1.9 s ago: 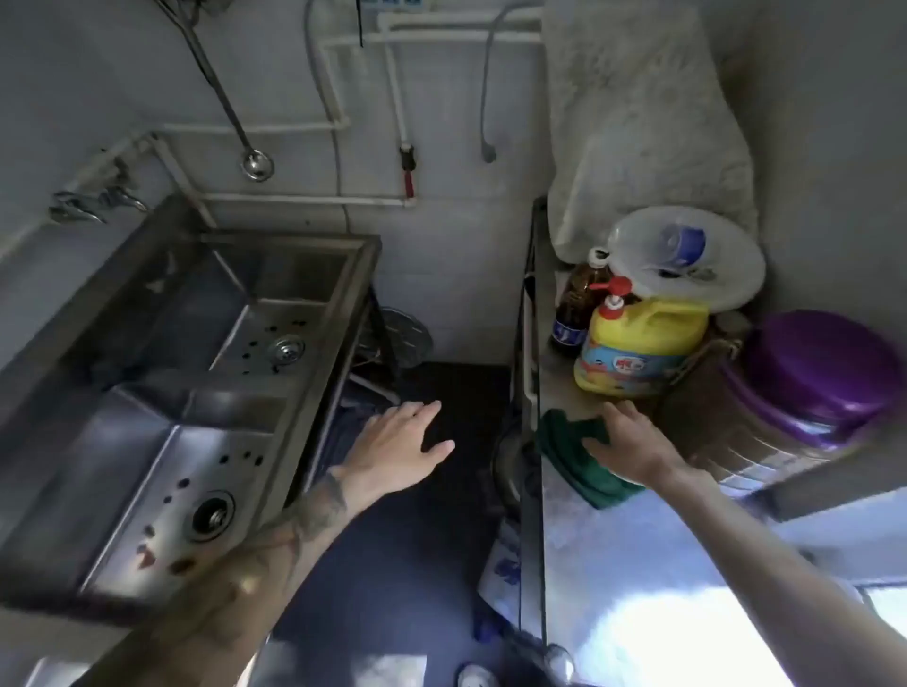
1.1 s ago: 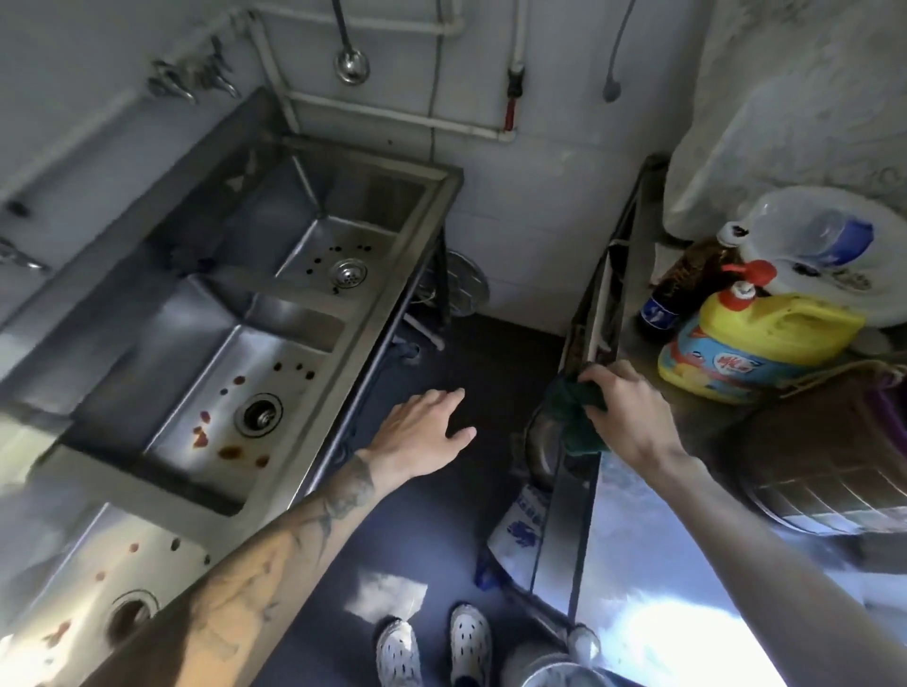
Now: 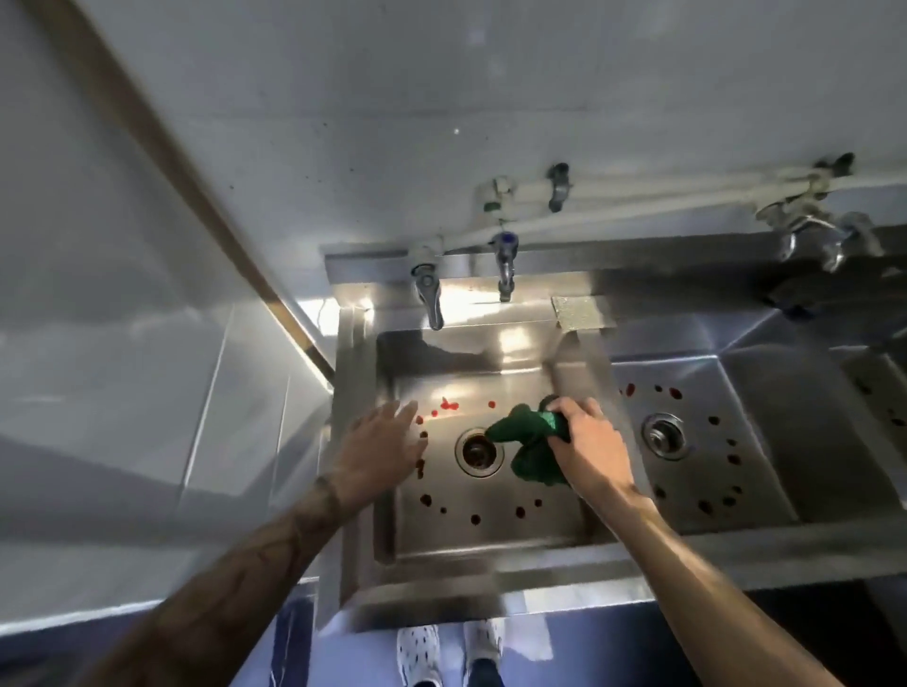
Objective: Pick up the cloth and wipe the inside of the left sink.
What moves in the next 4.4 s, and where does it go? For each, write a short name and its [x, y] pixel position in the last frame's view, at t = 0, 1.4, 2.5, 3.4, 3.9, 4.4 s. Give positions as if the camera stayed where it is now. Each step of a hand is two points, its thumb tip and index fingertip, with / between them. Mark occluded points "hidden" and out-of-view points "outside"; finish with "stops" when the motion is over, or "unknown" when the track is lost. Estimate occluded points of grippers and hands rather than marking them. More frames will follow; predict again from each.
green cloth: [534, 441] [424, 402] [440, 404] [432, 402] [424, 428] [432, 424]
left hand: [431, 436]/[419, 405] [374, 412]/[364, 387] stops
right hand: [553, 436]/[546, 413] [403, 406]/[422, 395] [428, 410]/[438, 396] [417, 403]/[430, 393] [411, 437]/[415, 419] [424, 434]/[425, 417]

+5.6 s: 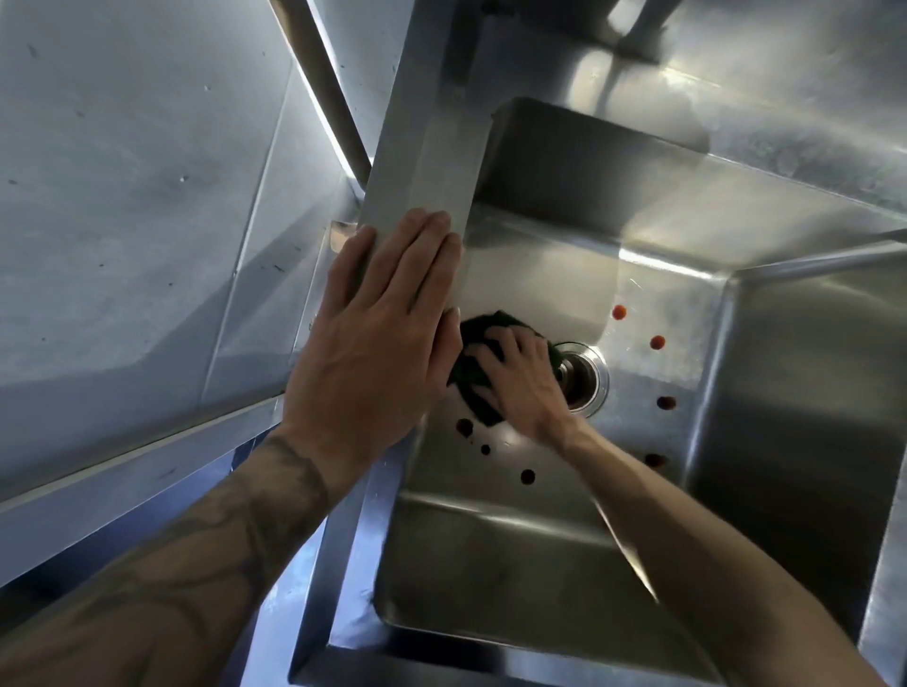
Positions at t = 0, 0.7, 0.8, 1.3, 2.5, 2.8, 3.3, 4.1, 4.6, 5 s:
green cloth: [496, 364] [484, 357] [474, 405] [480, 391] [471, 435] [482, 360] [469, 413] [492, 447] [511, 463] [524, 471]
left hand: [444, 300]/[436, 228] [444, 299]/[438, 226] [443, 298]/[439, 227] [444, 300]/[438, 226] [442, 300]/[437, 226] [443, 299]/[434, 225] [444, 302]/[437, 226] [450, 327]/[434, 254] [444, 422]/[417, 337] [445, 422]/[419, 337]
right hand: [478, 383]/[476, 347] [457, 371]/[470, 339] [466, 429]/[461, 390] [477, 413]/[471, 377] [466, 457]/[457, 421] [460, 375]/[474, 345] [452, 432]/[457, 395] [474, 473]/[485, 436] [512, 487]/[510, 449] [532, 494]/[524, 457]

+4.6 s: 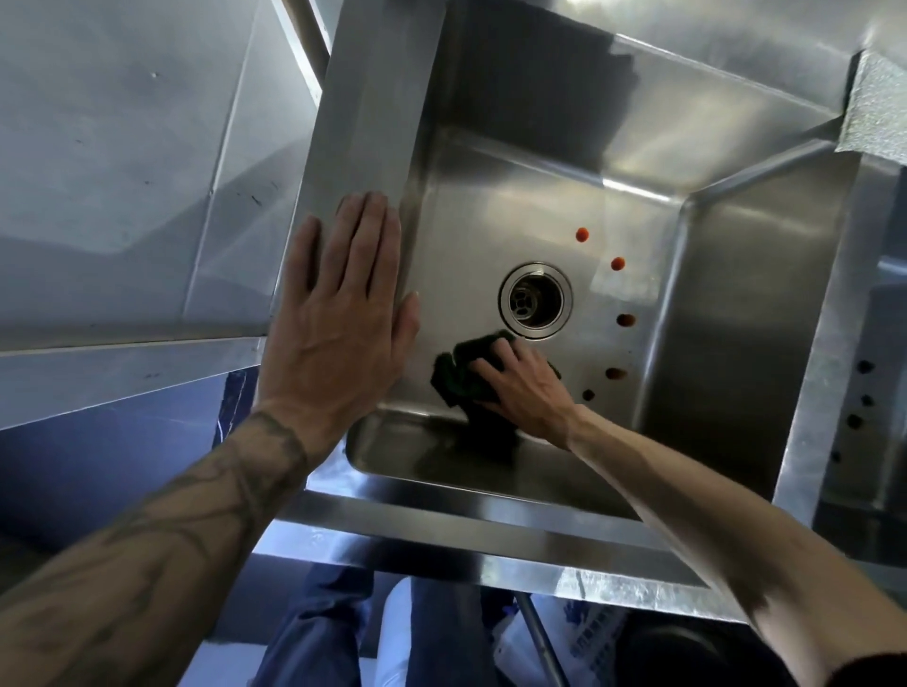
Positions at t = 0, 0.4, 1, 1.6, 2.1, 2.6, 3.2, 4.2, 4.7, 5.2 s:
green cloth: [482, 375] [494, 383] [490, 375] [522, 357] [529, 349] [525, 398] [542, 349] [564, 404] [569, 389] [567, 360]
right hand: [482, 398]/[481, 363] [501, 403]/[494, 371] [481, 393]/[486, 361] [522, 370]/[528, 339] [521, 369]/[536, 337] [532, 426]/[525, 390] [545, 361]/[557, 331] [582, 427]/[578, 396] [587, 403]/[591, 373] [574, 361]/[597, 347]

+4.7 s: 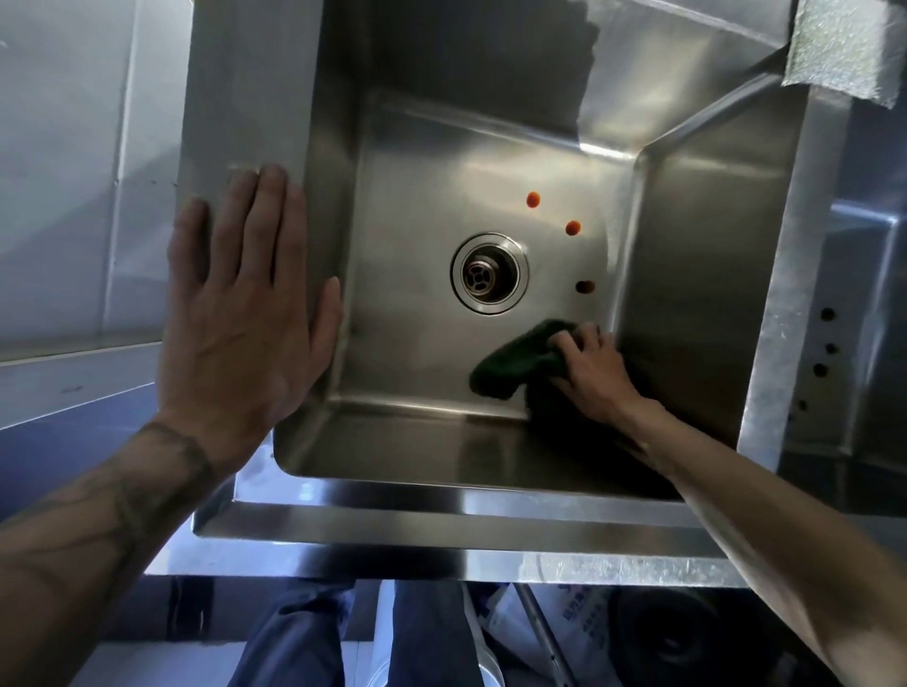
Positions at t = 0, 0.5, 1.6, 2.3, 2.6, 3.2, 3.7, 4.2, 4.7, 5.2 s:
green cloth: [531, 363] [526, 334] [555, 342] [577, 292] [581, 276] [572, 269] [577, 256] [548, 318] [571, 275] [581, 219]
right hand: [550, 375]/[552, 344] [533, 334]/[556, 318] [538, 376]/[567, 333] [560, 306]/[606, 282] [568, 280]/[598, 281] [553, 285]/[593, 264] [567, 263]/[593, 257] [534, 334]/[554, 304] [562, 293]/[585, 264] [575, 235]/[604, 213]

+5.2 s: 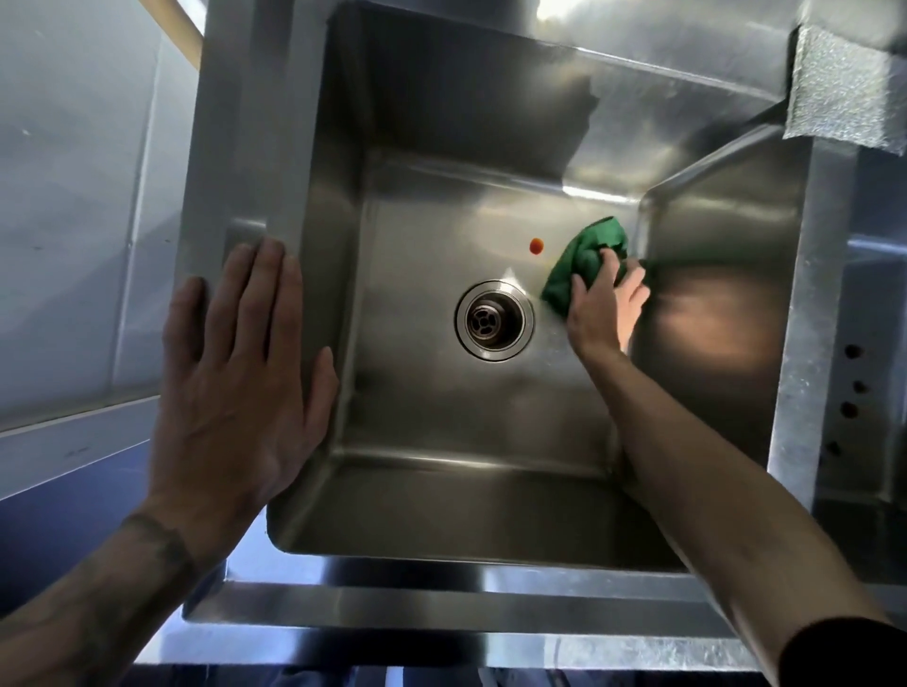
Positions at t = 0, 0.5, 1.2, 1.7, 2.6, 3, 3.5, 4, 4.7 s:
green cloth: [587, 263] [576, 271] [590, 254] [535, 251] [446, 246] [592, 280] [427, 286] [473, 356] [487, 249]
left hand: [318, 343]/[272, 255] [320, 345]/[273, 256] [319, 345]/[272, 257] [319, 342]/[271, 256] [318, 343]/[271, 258] [316, 343]/[270, 255] [319, 344]/[271, 254] [315, 344]/[269, 256] [298, 326]/[273, 253]
right hand: [581, 279]/[610, 256] [561, 290]/[586, 262] [579, 269]/[609, 251] [524, 268]/[539, 237] [437, 271]/[441, 233] [573, 299]/[602, 285] [422, 324]/[416, 292] [456, 362]/[475, 339] [461, 273]/[490, 249]

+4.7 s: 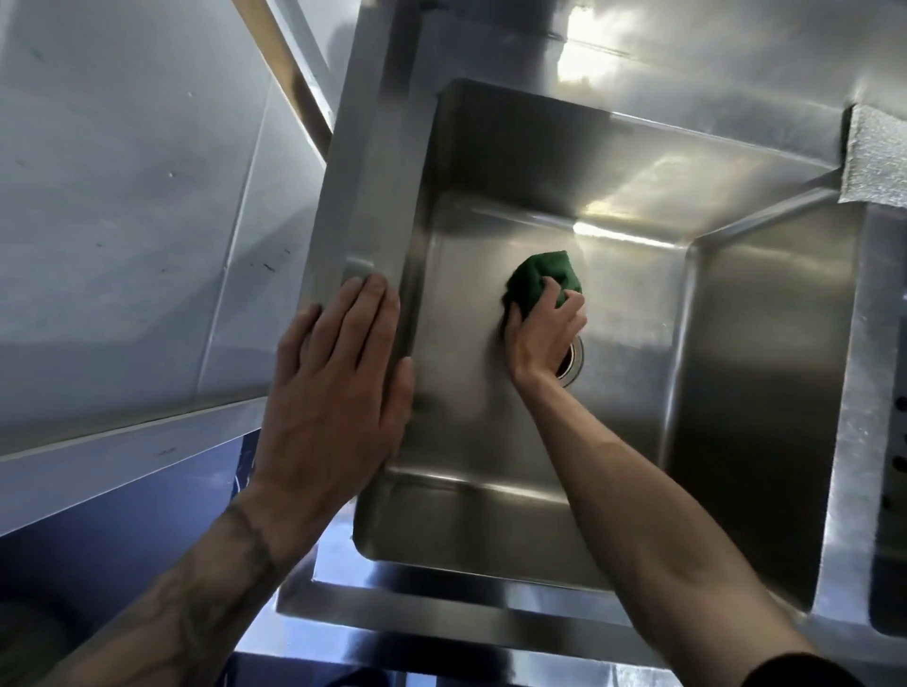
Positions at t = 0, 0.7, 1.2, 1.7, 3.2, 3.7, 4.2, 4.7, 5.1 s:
green cloth: [543, 286] [448, 189] [437, 227] [430, 248] [412, 343] [406, 370] [397, 414] [386, 474] [412, 356]
left hand: [396, 351]/[379, 287] [384, 323]/[380, 272] [371, 316]/[362, 270] [372, 321]/[362, 271] [365, 315]/[360, 270] stops
right hand: [517, 307]/[545, 287] [435, 170]/[442, 176] [429, 186]/[435, 196] [423, 223]/[422, 232] [402, 319]/[399, 317] [401, 346]/[397, 347] [393, 381]/[390, 379] [386, 427]/[386, 432] [401, 326]/[400, 334]

